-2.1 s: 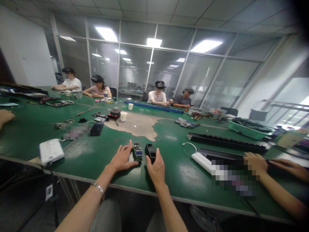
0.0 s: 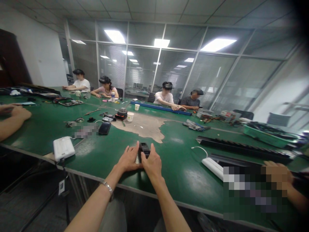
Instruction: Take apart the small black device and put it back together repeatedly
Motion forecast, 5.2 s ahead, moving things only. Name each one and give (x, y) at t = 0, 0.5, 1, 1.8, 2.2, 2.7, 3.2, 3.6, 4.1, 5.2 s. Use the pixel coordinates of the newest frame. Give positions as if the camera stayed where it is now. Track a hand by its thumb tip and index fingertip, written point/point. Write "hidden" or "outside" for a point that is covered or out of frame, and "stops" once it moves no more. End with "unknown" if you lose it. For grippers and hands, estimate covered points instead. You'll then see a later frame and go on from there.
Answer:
black plastic device casing: (145, 150) (160, 152) (159, 155) (159, 152) (147, 147) (144, 152) (144, 152) (152, 145) (160, 156) (160, 155)
right hand: (145, 152)/(153, 144) (159, 154)/(170, 147) (162, 158)/(170, 153) (159, 153)/(168, 147) (146, 148)/(155, 140) (143, 156)/(152, 146) (144, 156)/(152, 147) (151, 149)/(161, 142) (158, 158)/(170, 152) (160, 156)/(169, 150)

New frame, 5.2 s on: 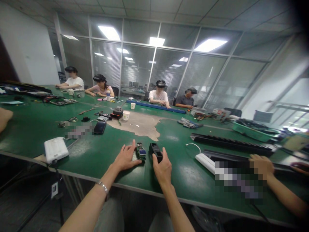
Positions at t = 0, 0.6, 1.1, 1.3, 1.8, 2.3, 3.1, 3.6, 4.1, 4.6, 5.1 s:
black plastic device casing: (155, 152) (140, 148) (140, 150) (139, 151) (149, 145) (155, 154) (149, 147) (142, 151) (140, 152) (140, 156) (152, 150)
left hand: (141, 162)/(136, 141) (139, 161)/(134, 140) (138, 162)/(134, 140) (137, 161)/(135, 140) (141, 166)/(136, 141) (142, 164)/(136, 140) (141, 166)/(136, 140) (137, 164)/(135, 140) (136, 163)/(136, 141) (135, 164)/(137, 144) (142, 171)/(136, 143)
right hand: (155, 154)/(164, 147) (141, 149)/(149, 141) (139, 153)/(148, 144) (139, 153)/(147, 145) (148, 147)/(157, 140) (153, 156)/(164, 150) (148, 149)/(157, 142) (140, 155)/(150, 146) (139, 157)/(147, 149) (137, 161)/(147, 153) (151, 152)/(159, 147)

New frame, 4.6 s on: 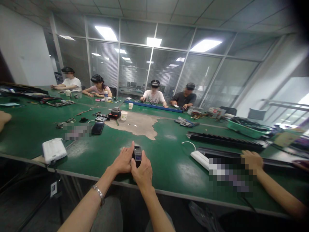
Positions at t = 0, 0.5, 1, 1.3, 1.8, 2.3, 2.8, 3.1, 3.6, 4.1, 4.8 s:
black plastic device casing: (138, 154) (148, 148) (154, 156) (153, 156) (150, 150) (139, 151) (138, 154) (139, 153) (139, 152) (152, 154) (152, 157)
left hand: (132, 162)/(134, 142) (140, 169)/(134, 142) (139, 168)/(135, 143) (139, 168)/(134, 143) (139, 167)/(133, 142) (135, 164)/(132, 141) (135, 163)/(133, 142) (133, 163)/(133, 142) (136, 166)/(133, 142) (139, 168)/(134, 142) (140, 169)/(134, 142)
right hand: (135, 159)/(144, 151) (147, 150)/(155, 145) (150, 160)/(161, 152) (150, 160)/(160, 152) (149, 153)/(158, 145) (137, 154)/(148, 144) (137, 158)/(147, 148) (135, 158)/(146, 148) (138, 155)/(148, 147) (151, 156)/(161, 150) (148, 161)/(160, 151)

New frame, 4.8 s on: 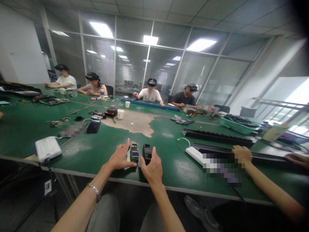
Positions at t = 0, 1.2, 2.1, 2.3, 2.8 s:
black plastic device casing: (147, 153) (134, 151) (146, 146) (148, 151) (149, 153)
left hand: (136, 165)/(130, 139) (129, 159)/(129, 139) (134, 165)/(128, 138) (134, 164)/(128, 138) (134, 163)/(127, 138)
right hand: (144, 157)/(155, 147) (132, 156)/(142, 147) (144, 149)/(155, 142) (148, 154)/(158, 147) (146, 156)/(159, 148)

